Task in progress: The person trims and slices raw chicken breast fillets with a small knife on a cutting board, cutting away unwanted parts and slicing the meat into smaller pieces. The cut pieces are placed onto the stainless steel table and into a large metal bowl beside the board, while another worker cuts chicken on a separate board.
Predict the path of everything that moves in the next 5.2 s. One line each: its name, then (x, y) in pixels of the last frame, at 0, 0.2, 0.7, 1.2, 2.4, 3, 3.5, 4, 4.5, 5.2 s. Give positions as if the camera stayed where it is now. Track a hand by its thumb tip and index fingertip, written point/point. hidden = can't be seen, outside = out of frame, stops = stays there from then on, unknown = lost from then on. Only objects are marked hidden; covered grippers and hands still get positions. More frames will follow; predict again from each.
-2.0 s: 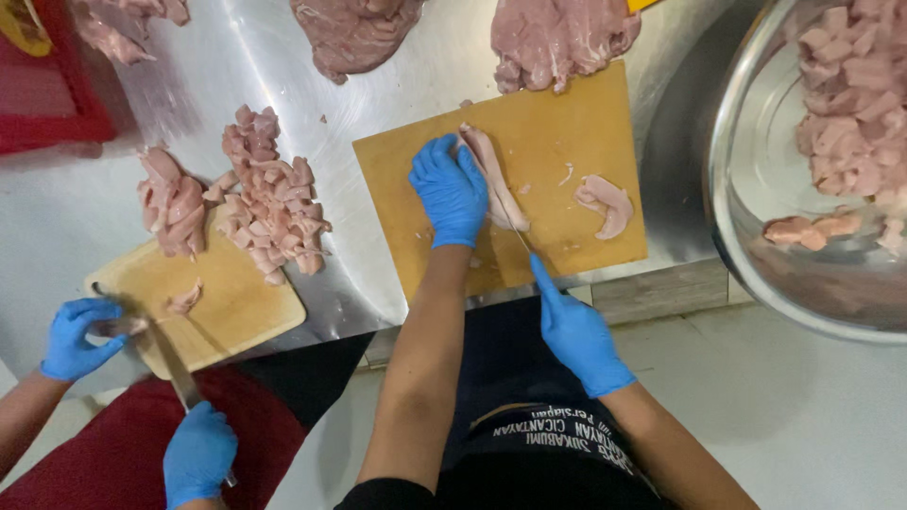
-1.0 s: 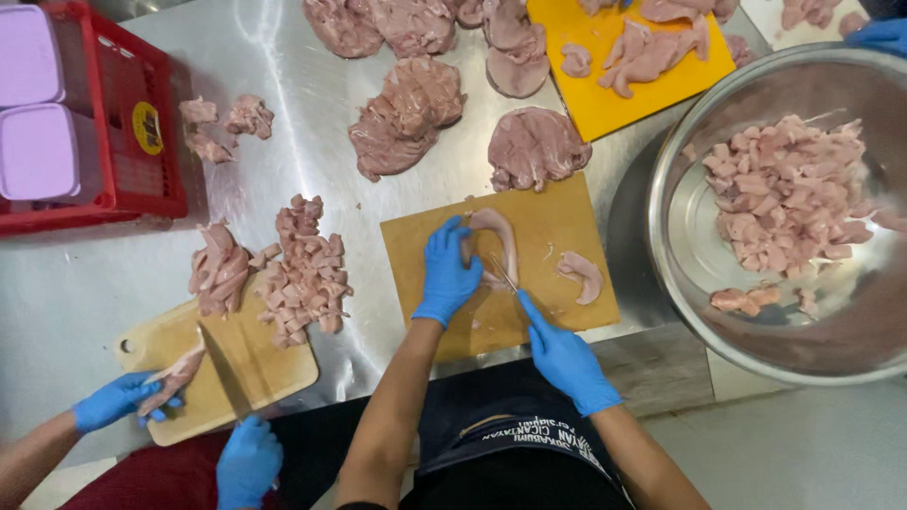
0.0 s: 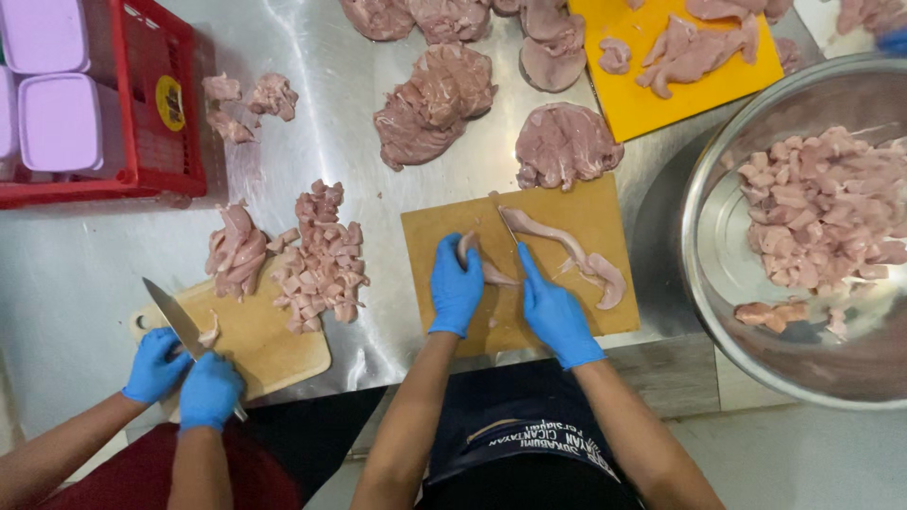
small knife with red handle: (516, 239) (527, 245) (522, 262) (524, 276) (524, 269) (520, 226) (520, 243) (506, 243) stops
thick chicken strip: (479, 262) (497, 254) (504, 257) (498, 256) (507, 247) (507, 245) (509, 251) (502, 246) stops
left hand: (474, 246)/(458, 233) (480, 245)/(469, 229) (506, 226)/(482, 237) (504, 210)/(482, 206) (496, 227)/(479, 214) (497, 252)/(488, 248) (500, 225)/(491, 214) (493, 232)/(488, 225) (500, 248)/(495, 241) (499, 230)/(492, 223)
right hand: (525, 286)/(525, 245) (537, 296)/(538, 253) (528, 294)/(531, 255) (530, 307)/(528, 272) (527, 300)/(530, 259) (530, 265)/(529, 227) (525, 294)/(532, 253) (511, 301)/(518, 259) (512, 298)/(516, 253) (519, 297)/(523, 255)

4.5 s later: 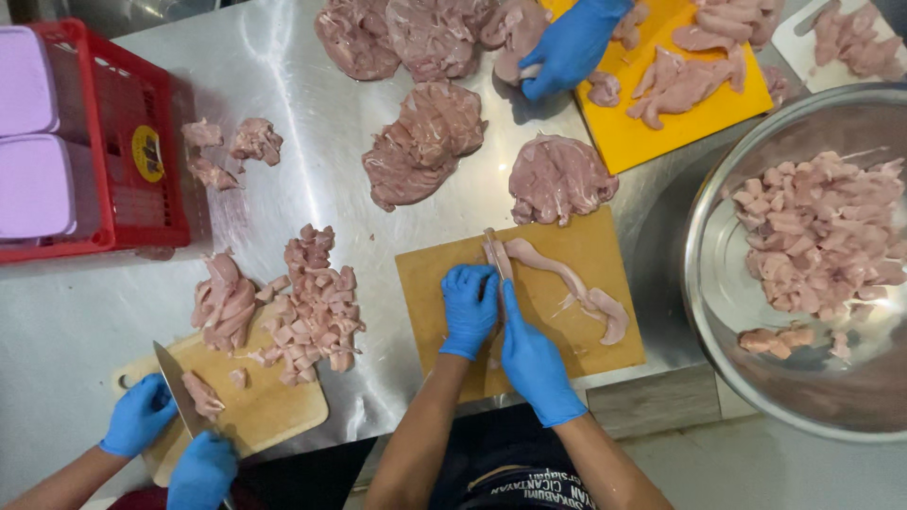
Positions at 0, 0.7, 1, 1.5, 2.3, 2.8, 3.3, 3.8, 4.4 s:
small knife with red handle: (503, 276) (507, 275) (509, 281) (488, 255) (502, 276) (500, 293) (520, 356) (546, 328) (555, 309)
left hand: (496, 279)/(492, 273) (495, 261)/(487, 253) (492, 265)/(484, 252) (489, 278)/(482, 274) (495, 278)/(485, 276) (493, 278)/(480, 278) (487, 275)/(473, 270) (498, 279)/(482, 262) (485, 267)/(483, 265)
right hand: (512, 331)/(514, 284) (519, 331)/(522, 288) (518, 332)/(520, 289) (500, 303)/(499, 261) (507, 334)/(514, 286) (500, 352)/(514, 306) (539, 417)/(534, 371) (561, 384)/(562, 339) (578, 356)/(570, 314)

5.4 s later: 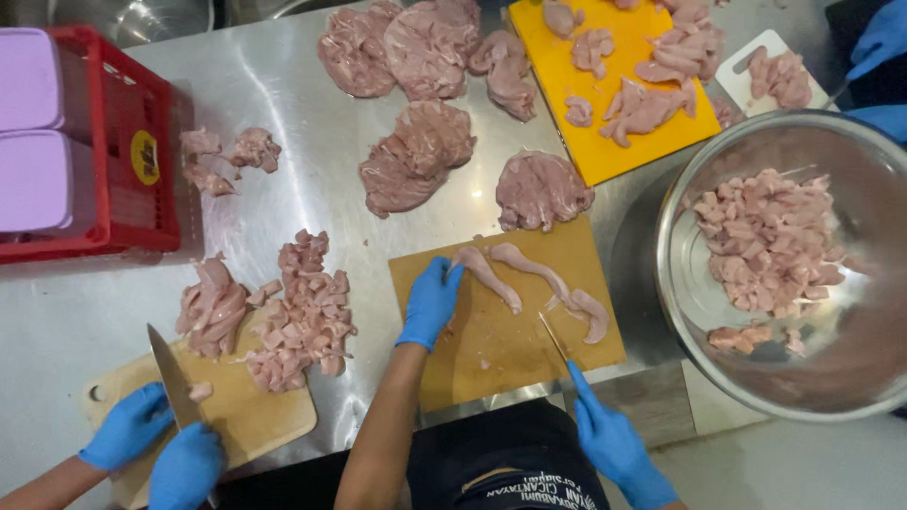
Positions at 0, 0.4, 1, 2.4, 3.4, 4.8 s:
small knife with red handle: (561, 351) (474, 292) (473, 277) hidden (568, 304) (583, 334)
long chicken strip: (537, 268) (537, 268) (537, 268) (607, 329) (144, 277) hidden
thick chicken strip: (489, 278) (489, 278) (489, 278) (597, 326) (114, 296) (114, 296)
small curved chicken piece: (592, 315) (592, 315) (592, 315) (617, 333) hidden hidden
chicken breast fillet: (541, 190) (541, 190) (541, 190) (541, 190) (541, 190) (512, 179)
left hand: (460, 268)/(448, 271) (452, 279)/(446, 288) (452, 280)/(448, 286) (586, 317)/(589, 310) (287, 243)/(273, 235) (501, 193)/(494, 173)
right hand: (573, 405)/(575, 360) (492, 340)/(486, 300) (501, 322)/(488, 286) (642, 346)/(642, 304) (579, 349)/(584, 307) (595, 379)/(594, 343)

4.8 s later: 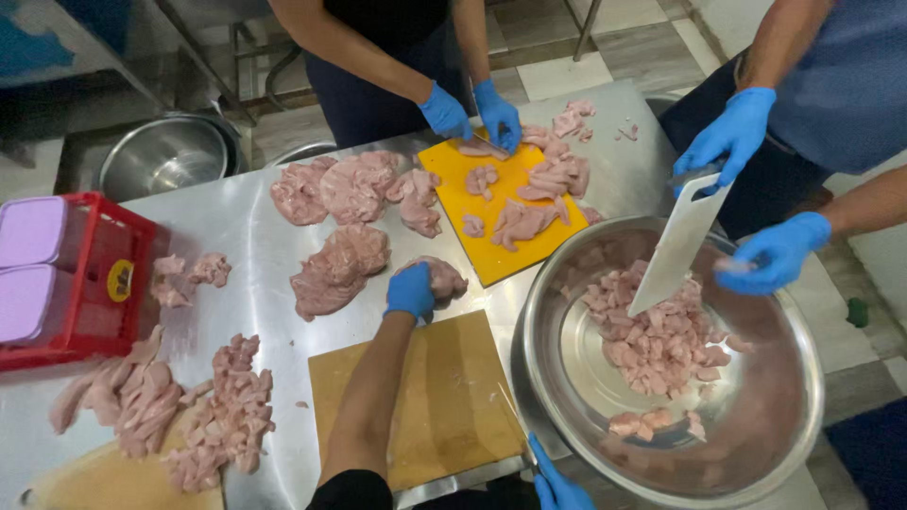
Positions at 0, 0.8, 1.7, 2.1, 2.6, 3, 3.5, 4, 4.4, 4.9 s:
small knife with red handle: (522, 428) (442, 374) (443, 374) (435, 372) (442, 380) (457, 410) (525, 430) (451, 381) (473, 409) (425, 429)
chicken breast fillet: (434, 282) (427, 364) (436, 356) (436, 356) (433, 356) (431, 359) (435, 358) stops
ragged chicken piece: hidden hidden hidden hidden hidden hidden (415, 360) (366, 379) (364, 423) (368, 414)
left hand: (433, 294)/(428, 277) (415, 358)/(399, 341) (434, 371)/(420, 366) (426, 370)/(416, 368) (423, 366)/(411, 365) (415, 364)/(403, 363) (436, 377)/(413, 356) (373, 386)/(353, 383) (383, 456)/(346, 440) (373, 436)/(356, 429)
right hand: (535, 476)/(532, 437) (465, 426)/(456, 382) (464, 423)/(455, 383) (457, 418)/(447, 378) (461, 423)/(448, 383) (481, 462)/(470, 420) (545, 492)/(539, 443) (480, 423)/(468, 386) (499, 450)/(484, 411) (455, 462)/(435, 426)

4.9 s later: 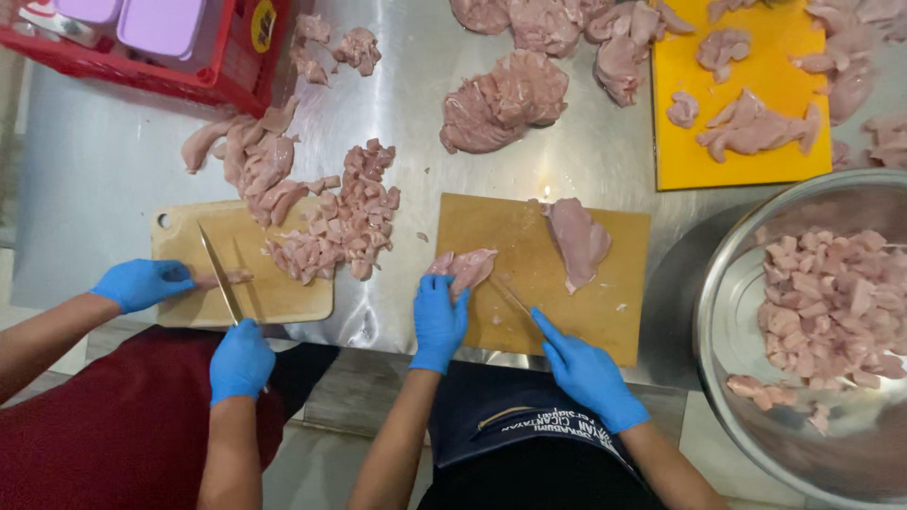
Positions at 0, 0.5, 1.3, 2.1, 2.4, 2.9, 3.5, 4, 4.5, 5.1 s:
small knife with red handle: (524, 307) (545, 295) (533, 287) (535, 285) (525, 274) (528, 273) (592, 183) (527, 277) (508, 275) (494, 286)
ragged chicken piece: (465, 269) (495, 243) (484, 241) (487, 243) (486, 237) (486, 238) (497, 238) (480, 247) (463, 254) (480, 262)
left hand: (463, 292)/(449, 279) (497, 264)/(477, 254) (496, 264)/(483, 254) (495, 263)/(484, 250) (491, 262)/(479, 247) (493, 260)/(482, 242) (501, 257)/(487, 245) (481, 252)/(467, 247) (452, 250)/(449, 239) (462, 256)/(463, 243)
right hand: (545, 348)/(537, 309) (557, 343)/(555, 305) (545, 321)/(534, 287) (555, 322)/(539, 289) (541, 304)/(524, 273) (551, 309)/(534, 277) (596, 233)/(602, 194) (541, 305)/(536, 277) (522, 304)/(514, 269) (504, 309)/(496, 273)

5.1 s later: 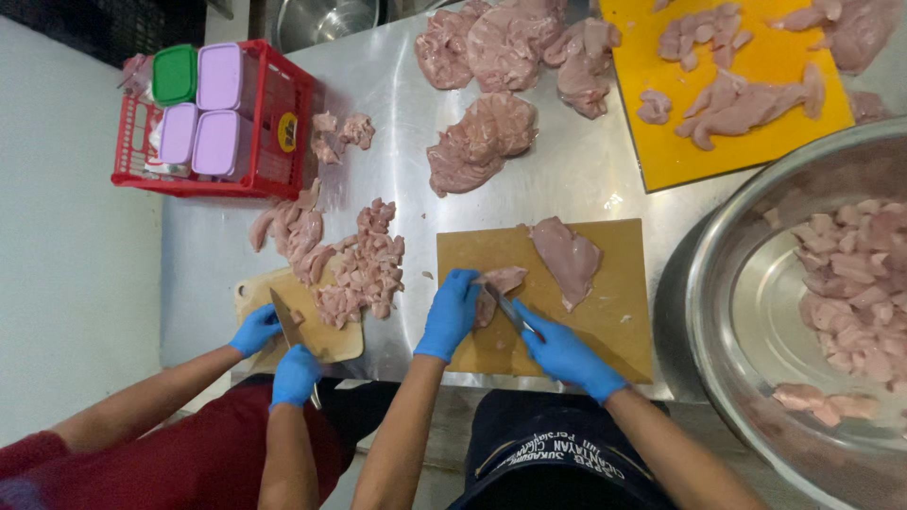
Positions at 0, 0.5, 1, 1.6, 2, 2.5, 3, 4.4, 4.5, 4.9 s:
small knife with red handle: (510, 310) (555, 315) (499, 315) (539, 304) (521, 318) (481, 306) (491, 349) (498, 326) (488, 322) (477, 328)
left hand: (476, 286)/(475, 273) (496, 294)/(483, 284) (474, 302)/(473, 296) (500, 283)/(479, 281) (468, 288)/(460, 276) (463, 303)/(463, 291) (468, 305)/(470, 297) (476, 320)/(471, 319) (473, 323)/(466, 314) (466, 326)/(463, 319)
right hand: (522, 332)/(511, 298) (571, 346)/(566, 318) (518, 346)/(507, 307) (558, 349)/(552, 315) (540, 354)/(530, 320) (499, 336)/(486, 307) (490, 350)/(479, 322) (517, 358)/(505, 325) (501, 348)/(489, 316) (496, 365)/(486, 330)

